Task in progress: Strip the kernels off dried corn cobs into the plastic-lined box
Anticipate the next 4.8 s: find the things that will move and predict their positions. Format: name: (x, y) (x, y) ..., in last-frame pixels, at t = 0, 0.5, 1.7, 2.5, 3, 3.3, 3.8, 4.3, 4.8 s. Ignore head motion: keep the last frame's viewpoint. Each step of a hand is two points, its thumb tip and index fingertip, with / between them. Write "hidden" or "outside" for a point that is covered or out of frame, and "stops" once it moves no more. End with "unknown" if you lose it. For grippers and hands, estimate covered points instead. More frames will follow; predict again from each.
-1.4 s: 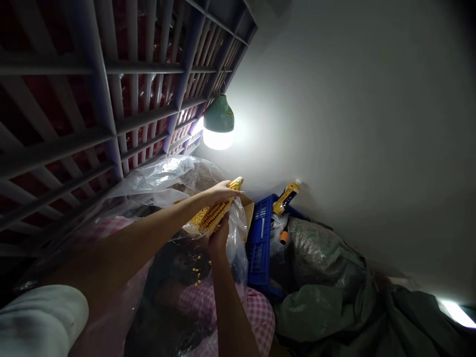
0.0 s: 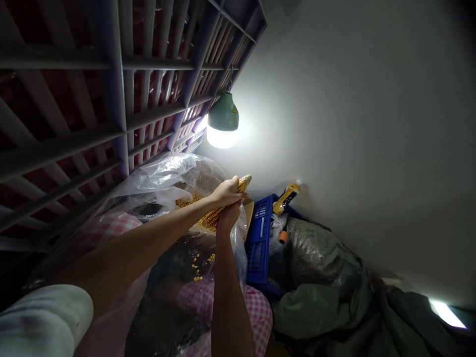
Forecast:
right hand: (240, 197)/(226, 197) (236, 198)/(222, 199) (230, 206)/(221, 205) (223, 209)/(214, 210) (231, 204)/(221, 199) (229, 204)/(218, 201) (228, 209)/(216, 208) (223, 208)/(210, 212) (230, 210)/(214, 209)

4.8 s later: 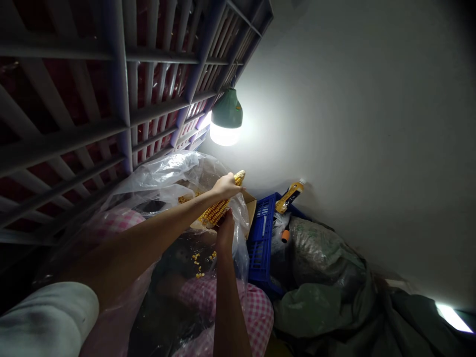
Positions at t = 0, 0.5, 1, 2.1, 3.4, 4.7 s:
dried yellow corn cob: (224, 199) (225, 197) (223, 196) (226, 195) (226, 188) (221, 193)
left hand: (246, 189)/(236, 183) (245, 184)/(235, 180) (243, 184)/(233, 179) (246, 181)/(236, 178) (245, 172)/(235, 169) (242, 177)/(231, 175)
right hand: (233, 207)/(216, 207) (225, 214)/(214, 209) (222, 213)/(209, 212) (229, 211)/(218, 218) (236, 200)/(231, 196) (229, 209)/(216, 213)

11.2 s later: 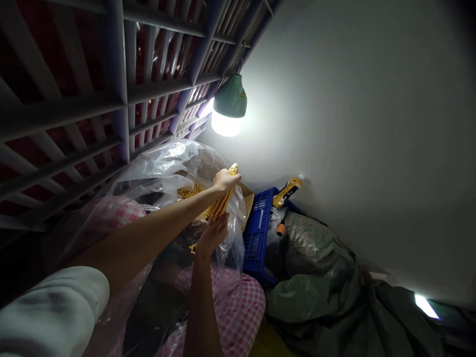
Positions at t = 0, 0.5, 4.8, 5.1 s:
dried yellow corn cob: (222, 194) (228, 197) (227, 215) (226, 213)
left hand: (241, 177)/(236, 179) (245, 178)/(240, 180) (252, 195)/(242, 203) (251, 195)/(242, 206)
right hand: (226, 212)/(220, 205) (236, 213)/(224, 209) unknown

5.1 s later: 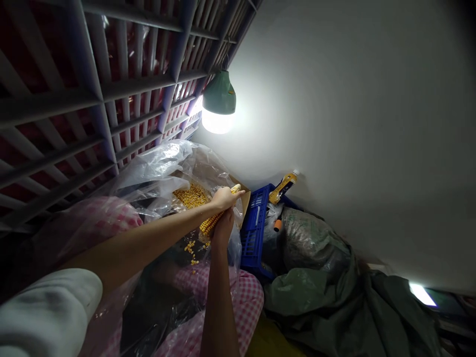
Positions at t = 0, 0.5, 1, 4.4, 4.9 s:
dried yellow corn cob: (219, 210) (216, 212) (223, 188) (221, 199) (219, 201)
left hand: (244, 191)/(235, 203) (241, 192)/(232, 203) (245, 158)/(237, 172) unknown
right hand: (229, 205)/(223, 202) (229, 209)/(220, 203) (240, 186)/(223, 184) (232, 216)/(220, 209) (224, 214)/(214, 207)

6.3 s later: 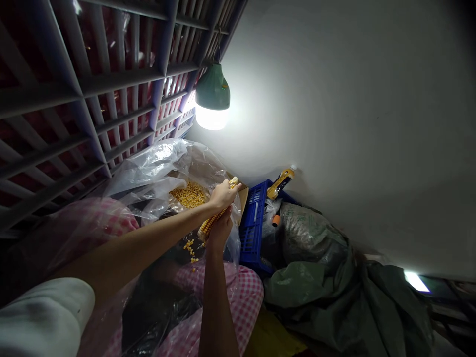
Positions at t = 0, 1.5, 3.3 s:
dried yellow corn cob: (218, 209) (222, 209) (229, 206)
left hand: (241, 184)/(233, 189) (244, 180)/(238, 189) (249, 176)/(248, 191)

